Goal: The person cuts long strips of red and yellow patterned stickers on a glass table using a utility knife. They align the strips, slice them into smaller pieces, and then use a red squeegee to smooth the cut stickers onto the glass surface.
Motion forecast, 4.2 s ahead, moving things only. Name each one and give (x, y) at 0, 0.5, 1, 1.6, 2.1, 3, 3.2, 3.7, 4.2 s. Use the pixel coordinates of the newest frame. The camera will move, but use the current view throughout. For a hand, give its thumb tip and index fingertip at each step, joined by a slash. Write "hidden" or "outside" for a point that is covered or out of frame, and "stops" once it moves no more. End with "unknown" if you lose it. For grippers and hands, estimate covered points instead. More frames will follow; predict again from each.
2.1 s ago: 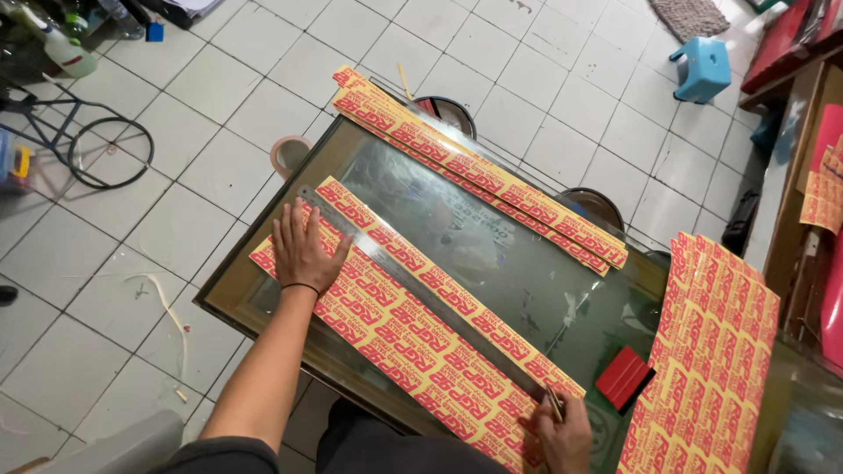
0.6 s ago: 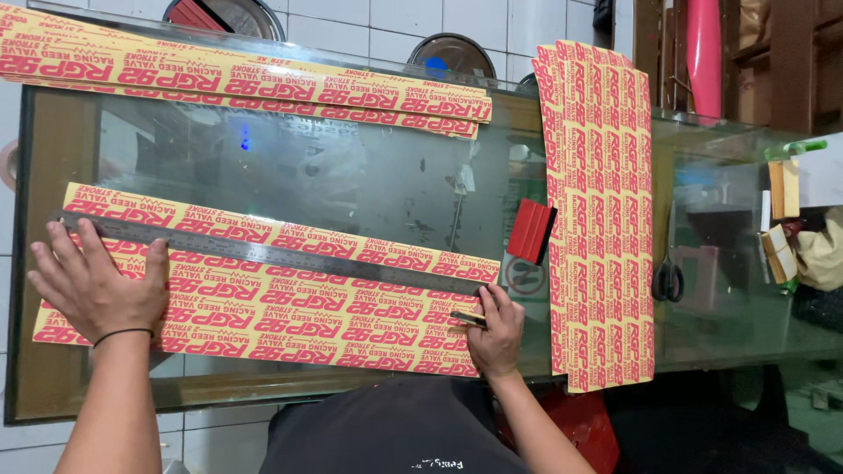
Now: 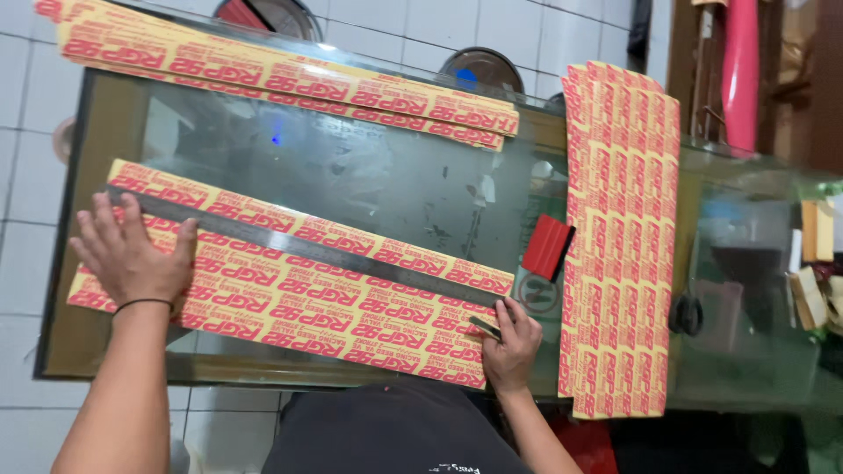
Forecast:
steel ruler: (306, 249) (326, 260) (330, 260) (311, 258) (302, 256) (319, 257) (319, 256) (316, 254) (286, 253)
yellow utility knife: (486, 328) (494, 328) (498, 326) (490, 341) (484, 333) (490, 332) (492, 331) (499, 324) (206, 193)
left hand: (191, 223)/(126, 197) (198, 232)/(119, 209) (195, 232)/(114, 210) (216, 232)/(122, 210) (215, 232)/(117, 209) (214, 230)/(116, 207) (213, 230)/(117, 207) (228, 234)/(117, 207) (227, 240)/(123, 212)
right hand: (499, 327)/(498, 303) (493, 321)/(502, 302) (501, 323)/(506, 299) (480, 333)/(495, 313) (494, 323)/(496, 305) (499, 325)/(499, 306) (499, 327)/(499, 305) (504, 324)/(501, 303) (216, 213)/(233, 211)

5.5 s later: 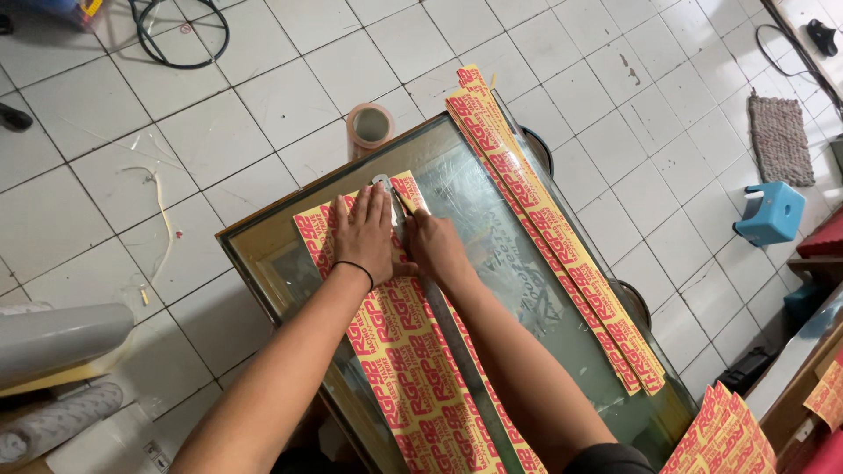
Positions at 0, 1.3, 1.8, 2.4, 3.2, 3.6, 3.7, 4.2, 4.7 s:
steel ruler: (439, 309) (446, 334) (447, 324) (487, 421) (490, 414) stops
yellow utility knife: (406, 205) (443, 286) (492, 391) (491, 389) (489, 387) (491, 389) (490, 390) (505, 422) outside
left hand: (401, 255)/(389, 195) (460, 352)/(427, 281) (469, 351)/(429, 286) (506, 457)/(474, 385) (514, 466)/(474, 384) (516, 470)/(475, 384) (516, 472)/(476, 385) (516, 470)/(473, 382) (523, 470)/(478, 387)
right hand: (406, 219)/(410, 230) (448, 302)/(451, 308) (492, 409)/(496, 409) (500, 412)/(503, 412) (495, 415)/(501, 410) (499, 415)/(503, 413) (499, 416)/(502, 414) (508, 448)/(512, 442) outside

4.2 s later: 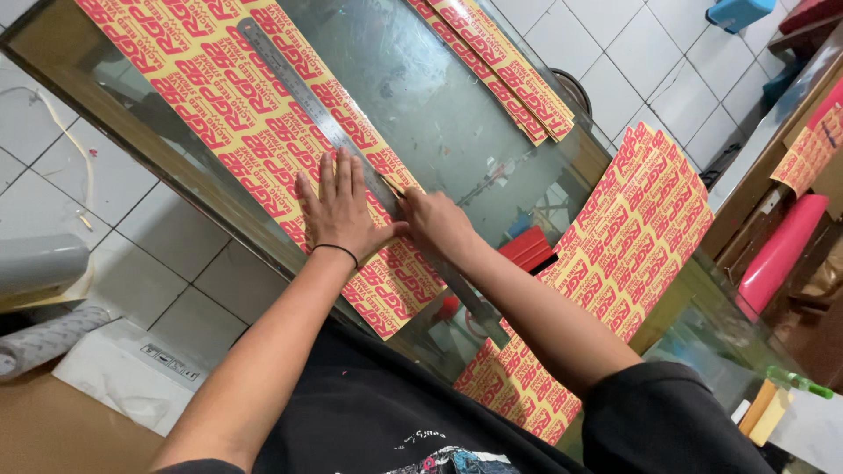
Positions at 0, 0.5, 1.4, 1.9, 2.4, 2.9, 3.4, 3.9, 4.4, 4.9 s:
steel ruler: (374, 184) (376, 183) (344, 159) (344, 163) (344, 163) (353, 166) (356, 187) (348, 181) (265, 110) (269, 118)
yellow utility knife: (394, 188) (473, 286) (408, 162) (416, 147) (495, 51) (466, 287) (467, 321) (452, 317) (392, 266) (456, 299)
red and yellow sticker sheet: (263, 132) (263, 132) (263, 132) (263, 132) (263, 132) (260, 131) (276, 153) (257, 142) (244, 117) (244, 117)
red and yellow sticker strip: hidden hidden (355, 115) (369, 103) outside outside stops
left hand: (414, 231)/(356, 159) (417, 226)/(358, 160) (369, 199)/(347, 165) (319, 43)/(356, 88) outside (269, 95)/(243, 39) (281, 97)/(246, 51) (247, 74)/(206, 29) (189, 14)/outside (185, 18)/outside
right hand: (399, 209)/(410, 210) (478, 309)/(482, 307) (392, 186)/(412, 168) (387, 168)/(384, 171) (478, 67)/(501, 52) (445, 283)/(471, 269) (456, 323)/(467, 328) (448, 323)/(456, 317) (394, 269)/(397, 237) (427, 293)/(485, 279)

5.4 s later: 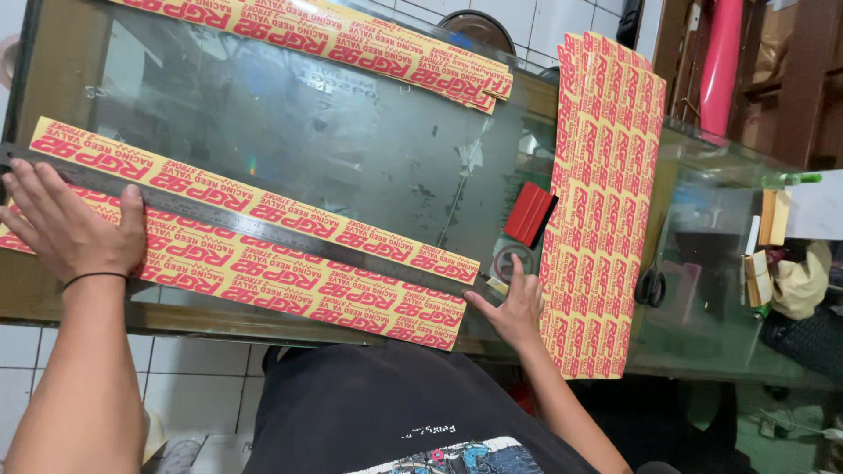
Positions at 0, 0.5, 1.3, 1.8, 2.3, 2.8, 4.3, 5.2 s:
steel ruler: (253, 229) (254, 228) (277, 235) (280, 236) (278, 234) (274, 234) (232, 221) (237, 229)
yellow utility knife: (497, 286) (497, 285) (499, 282) (502, 286) (502, 284) (503, 284) (102, 166) (228, 200)
left hand: (129, 189)/(38, 163) (132, 188)/(42, 165) (118, 189)/(35, 165) (124, 188)/(42, 163) (122, 186)/(41, 161) (141, 188)/(37, 163) (147, 209)/(59, 164) (283, 242)/(204, 219)
right hand: (469, 295)/(514, 255) (471, 292)/(513, 257) (473, 291)/(519, 253) (473, 288)/(521, 257) (472, 286)/(522, 258) (472, 286)/(522, 257) (123, 204)/(128, 180) (254, 210)/(265, 212)

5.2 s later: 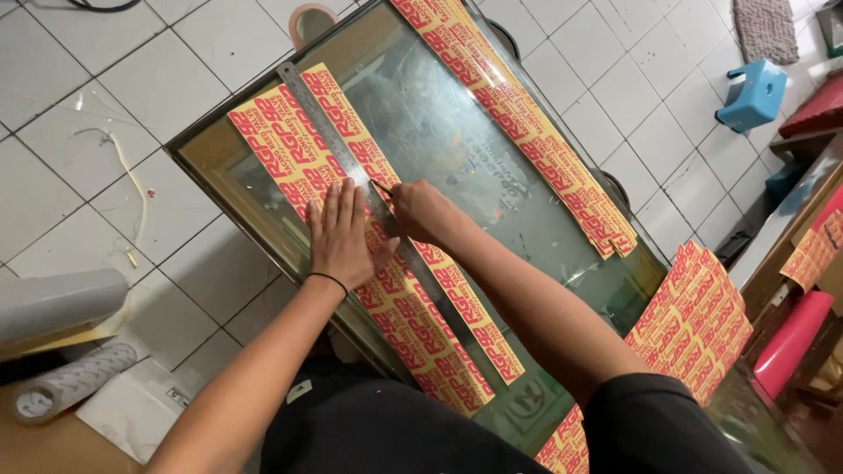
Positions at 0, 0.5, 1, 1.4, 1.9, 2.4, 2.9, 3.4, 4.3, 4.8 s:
steel ruler: (379, 213) (380, 211) (396, 235) (428, 286) (432, 290) (431, 288) (431, 286) (428, 283) (417, 262) (417, 272)
yellow utility knife: (383, 190) (398, 218) (444, 285) (443, 280) (440, 277) (443, 279) (472, 328) (529, 416) (493, 302) (570, 250)
red and yellow sticker strip: hidden hidden hidden hidden hidden hidden hidden hidden (416, 226) (468, 136)
left hand: (402, 245)/(360, 191) (397, 248)/(363, 191) (415, 270)/(377, 214) (458, 331)/(421, 273) (468, 344)/(422, 272) (469, 343)/(422, 272) (467, 338)/(423, 273) (466, 337)/(422, 276) (427, 321)/(419, 276) (414, 59)/(407, 74)
right hand: (396, 209)/(398, 215) (396, 245)/(409, 235) (454, 308)/(455, 304) (458, 299)/(454, 301) (450, 304)/(453, 299) (457, 302)/(455, 300) (482, 347)/(475, 338) (542, 449)/(538, 430) (486, 320)/(489, 312) (557, 259)/(555, 263)

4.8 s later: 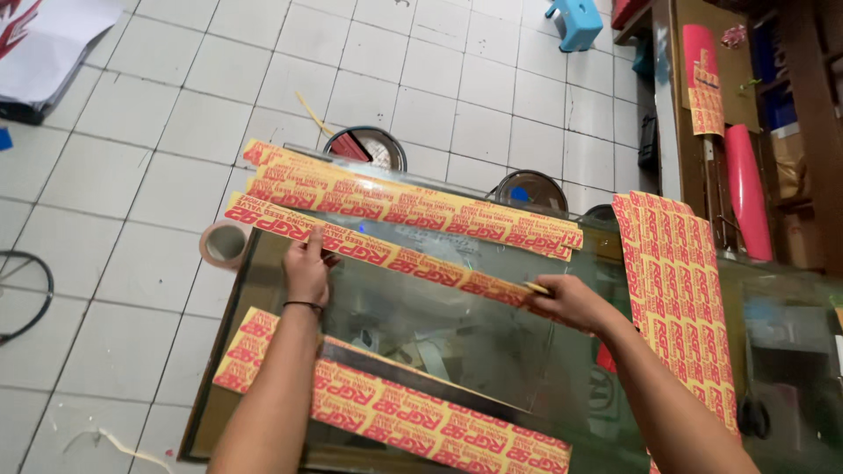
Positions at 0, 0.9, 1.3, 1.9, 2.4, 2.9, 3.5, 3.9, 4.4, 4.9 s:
steel ruler: (428, 386) (428, 386) (428, 386) (452, 377) (388, 357) (396, 365) stops
yellow utility knife: (537, 288) (509, 289) (577, 435) (591, 431) (523, 418) (553, 414) (608, 411) stops
red and yellow sticker sheet: (389, 411) (389, 411) (394, 404) (419, 398) (414, 391) stops
red and yellow sticker strip: (400, 259) (420, 207) stops
left hand: (318, 228)/(321, 240) (375, 315)/(358, 289) (403, 421)/(356, 393) (417, 391)/(368, 366) (320, 353)/(272, 347) (320, 347)/(269, 332) (325, 347)/(266, 333) (326, 344)/(267, 330) (327, 345)/(265, 330) (318, 346)/(259, 332)
right hand: (533, 303)/(534, 305) (504, 296)/(507, 270) (566, 449)/(577, 413) (593, 437)/(589, 418) (529, 418)/(515, 391) (540, 420)/(543, 385) (580, 429)/(613, 381) stops

